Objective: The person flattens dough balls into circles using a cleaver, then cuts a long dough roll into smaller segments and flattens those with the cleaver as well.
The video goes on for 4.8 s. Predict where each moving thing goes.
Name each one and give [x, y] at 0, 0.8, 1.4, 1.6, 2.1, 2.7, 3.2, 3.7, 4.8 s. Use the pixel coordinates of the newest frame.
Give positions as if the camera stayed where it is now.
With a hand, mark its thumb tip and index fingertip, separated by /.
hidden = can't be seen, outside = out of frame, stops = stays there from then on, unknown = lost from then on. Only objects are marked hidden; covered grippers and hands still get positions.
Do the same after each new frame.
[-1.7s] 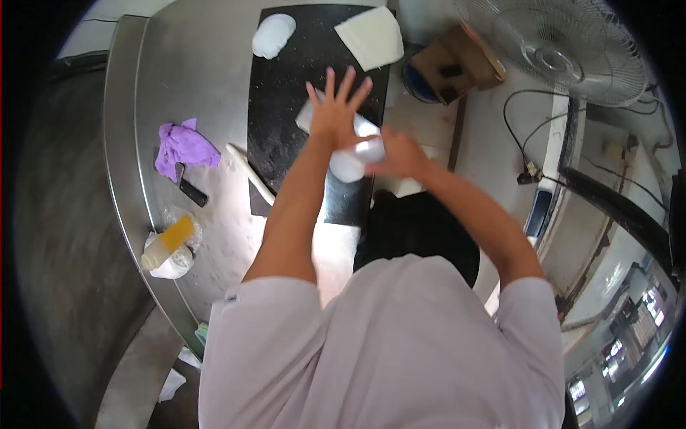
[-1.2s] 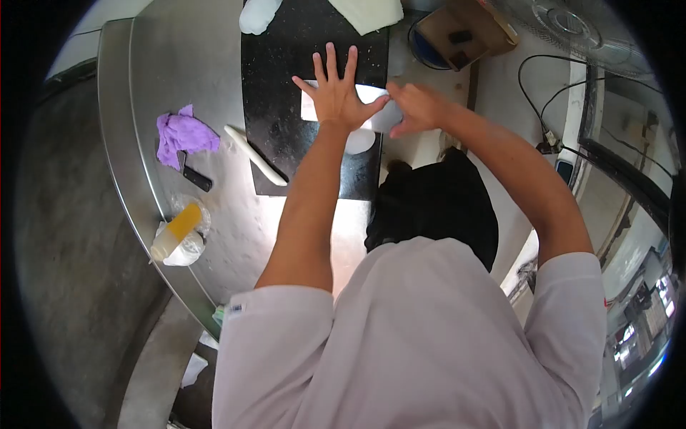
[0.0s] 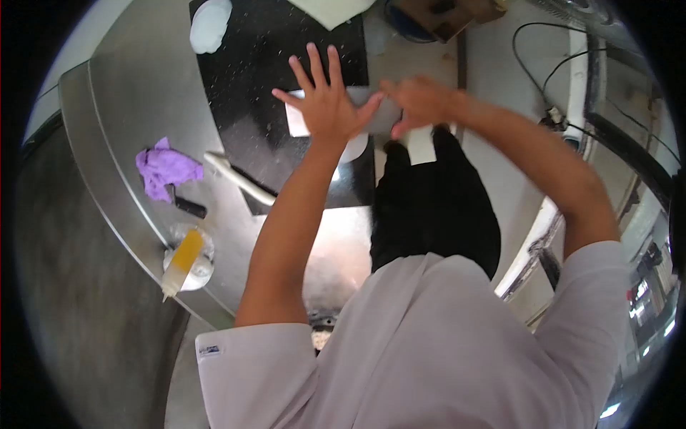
green-handled cleaver: [341, 112] [344, 106] [327, 97] [332, 102] [326, 82] [420, 188] [339, 97] [394, 128] [320, 59]
round dough wrapper: [348, 143] [348, 143] [348, 143] [348, 143] [348, 143] [348, 143] [346, 146] [276, 134] [192, 93]
left hand: [382, 98]/[338, 48] [381, 82]/[329, 38] [363, 80]/[341, 25] [370, 94]/[359, 36] [367, 73]/[338, 13] [341, 126]/[363, 114] [338, 124]/[344, 120] [277, 154]/[270, 139] [178, 97]/[165, 92]
right hand: [396, 130]/[386, 85] [405, 119]/[386, 79] [371, 124]/[373, 81] [373, 140]/[379, 92] [372, 109]/[371, 68] [433, 225]/[440, 202] [374, 130]/[370, 102] [417, 161]/[419, 130] [368, 59]/[367, 37]

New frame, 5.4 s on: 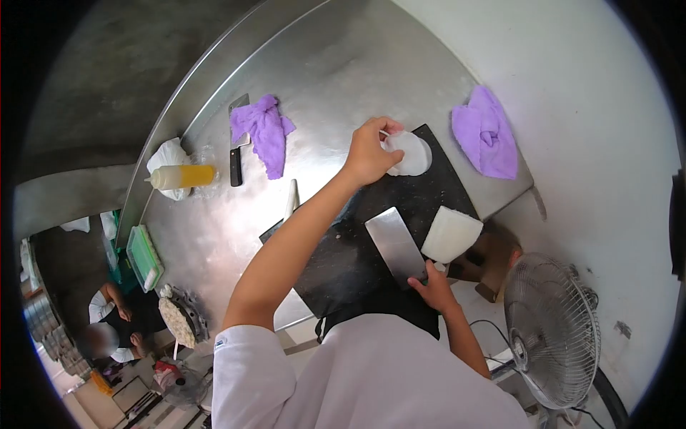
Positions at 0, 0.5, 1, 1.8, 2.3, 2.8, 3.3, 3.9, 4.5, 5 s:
green-handled cleaver: [397, 248] [399, 247] [409, 251] [356, 244] [321, 265] [290, 254] [288, 253] [388, 327] [437, 303] [477, 243]
stack of dough wrappers: [411, 156] [413, 158] [411, 154] [185, 247] [139, 273] [139, 273] hidden hidden hidden hidden
small dough piece: hidden hidden hidden hidden hidden [272, 259] [268, 260] [333, 297] hidden hidden
left hand: [401, 150]/[399, 127] [402, 146]/[410, 121] [412, 142]/[411, 138] [170, 267]/[168, 271] [210, 268]/[207, 263] [278, 258]/[272, 251] [276, 256]/[269, 256] [334, 289]/[338, 282] [379, 287]/[368, 253] [372, 305]/[368, 269]
right hand: [410, 279]/[421, 266] [407, 277]/[418, 263] [408, 278]/[419, 256] [361, 275]/[370, 261] [329, 301]/[338, 292] [314, 273]/[316, 266] [306, 272]/[309, 259] [368, 343]/[378, 340] [417, 324]/[420, 320] [452, 260]/[450, 268]

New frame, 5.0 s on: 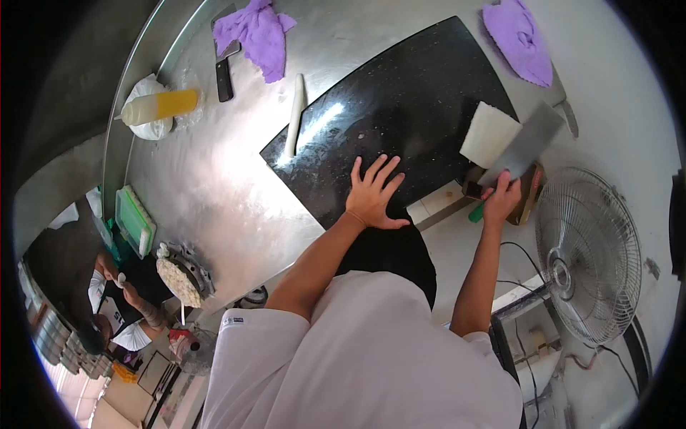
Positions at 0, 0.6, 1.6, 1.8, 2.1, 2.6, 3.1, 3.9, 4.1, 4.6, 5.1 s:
green-handled cleaver: [522, 148] [461, 238] [368, 197] [374, 192] [364, 204] [370, 205] [378, 202] [385, 191] [392, 178] [404, 179] [381, 187]
left hand: [407, 220]/[400, 176] [416, 202]/[413, 159] [386, 217]/[414, 173] [391, 220]/[428, 184] [379, 233]/[418, 201] [391, 225]/[420, 186] [404, 220]/[427, 177] [414, 204]/[432, 160] [428, 194]/[439, 148] [434, 184]/[453, 144] [394, 200]/[431, 167]
right hand: [497, 165]/[491, 175] [444, 254]/[439, 261] [363, 232]/[392, 219] [363, 233]/[393, 221] [351, 241]/[383, 226] [368, 242]/[393, 223] [383, 240]/[407, 219] [394, 228]/[417, 203] [410, 217]/[432, 190] [408, 217]/[432, 188] [377, 227]/[405, 210]

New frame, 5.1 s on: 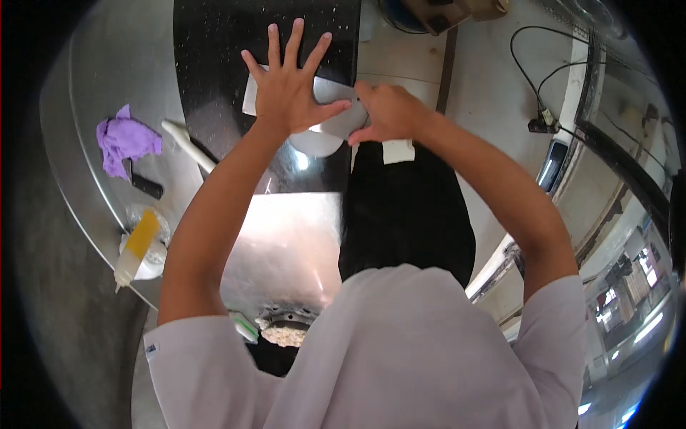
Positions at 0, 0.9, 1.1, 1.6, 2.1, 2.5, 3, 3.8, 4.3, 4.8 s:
green-handled cleaver: [307, 104] [340, 25] [346, 91] [411, 111] [336, 158] [331, 110] [309, 71] [201, 122] [234, 180] [246, 181]
long dough roll: [189, 147] [189, 147] [189, 147] [189, 147] [189, 147] [189, 147] [189, 147] [217, 161] [216, 171] [204, 172]
small dough piece: [316, 134] [316, 134] [316, 134] [316, 134] [309, 137] outside [190, 5] stops
left hand: [338, 99]/[320, 34] [315, 69]/[315, 23] [315, 117]/[346, 99] [314, 104]/[320, 97] [286, 131]/[302, 112] [216, 4]/outside [174, 43]/[156, 42] [256, 186]/[236, 193] [252, 201]/[238, 202] [249, 200]/[238, 202]
right hand: [353, 141]/[364, 95] [345, 51]/[352, 23] [367, 135]/[377, 110] [422, 156]/[432, 138] [368, 182]/[371, 156] [369, 130]/[375, 115] [354, 68]/[357, 60] [241, 118]/[244, 106] [256, 166]/[243, 148] [282, 167]/[273, 154]

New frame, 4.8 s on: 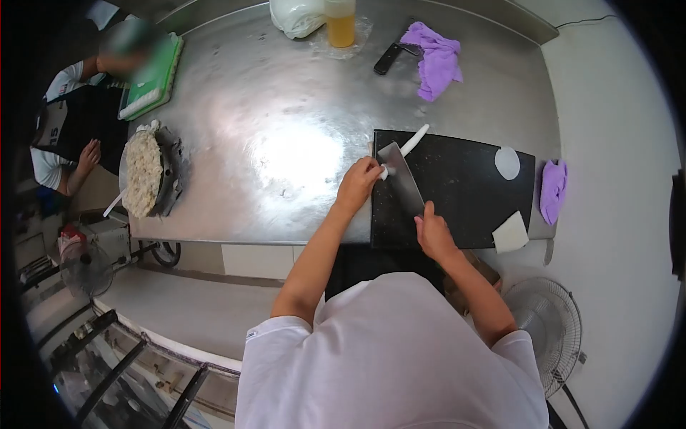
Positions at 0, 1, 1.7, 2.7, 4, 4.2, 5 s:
green-handled cleaver: [401, 180] [402, 179] [474, 234] [506, 265] [489, 273] [518, 260] [497, 277]
small dough piece: [383, 173] [385, 172] [421, 219] hidden hidden hidden hidden
left hand: [380, 175]/[384, 167] [380, 173]/[381, 168] [416, 219]/[424, 216] [443, 242]/[459, 211] [450, 247]/[465, 219] [443, 251]/[456, 224] [457, 240]/[468, 218]
right hand: [417, 215]/[426, 209] [423, 214]/[428, 206] [458, 257]/[464, 259] [491, 280]/[484, 280] [477, 283]/[469, 289] [505, 262]/[496, 264] [487, 285]/[471, 293]

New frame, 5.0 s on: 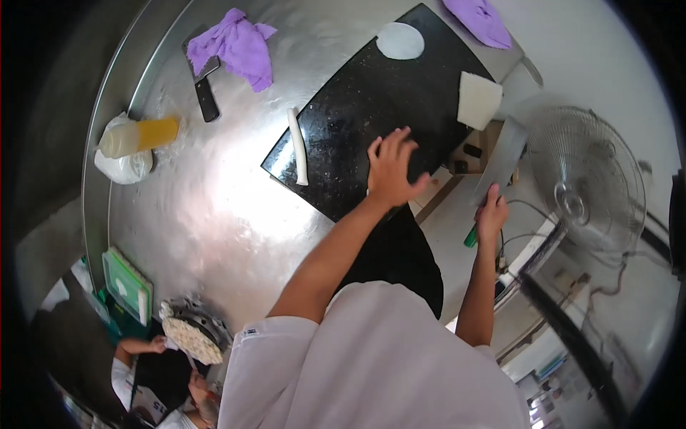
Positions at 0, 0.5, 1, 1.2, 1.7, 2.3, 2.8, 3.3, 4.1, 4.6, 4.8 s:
green-handled cleaver: [499, 162] [439, 229] [383, 185] [391, 171] [396, 161] [383, 194] [388, 193] [401, 183] [402, 176] [405, 175] [413, 159]
left hand: [424, 172]/[414, 142] [419, 144]/[387, 106] [406, 189]/[410, 142] [416, 172]/[425, 126] [419, 176]/[446, 133] [402, 214]/[432, 176] [411, 213]/[437, 171] [426, 192]/[446, 147] [425, 187]/[446, 141] [427, 184]/[445, 140] [437, 165]/[446, 117]
right hand: [495, 180]/[486, 199] [434, 244]/[441, 247] [398, 223]/[418, 200] [402, 206]/[424, 186] [396, 208]/[422, 188] [384, 236]/[407, 211] [394, 230]/[416, 207] [410, 219]/[431, 194] [418, 218]/[433, 184] [423, 216]/[434, 183] [432, 195]/[444, 159]

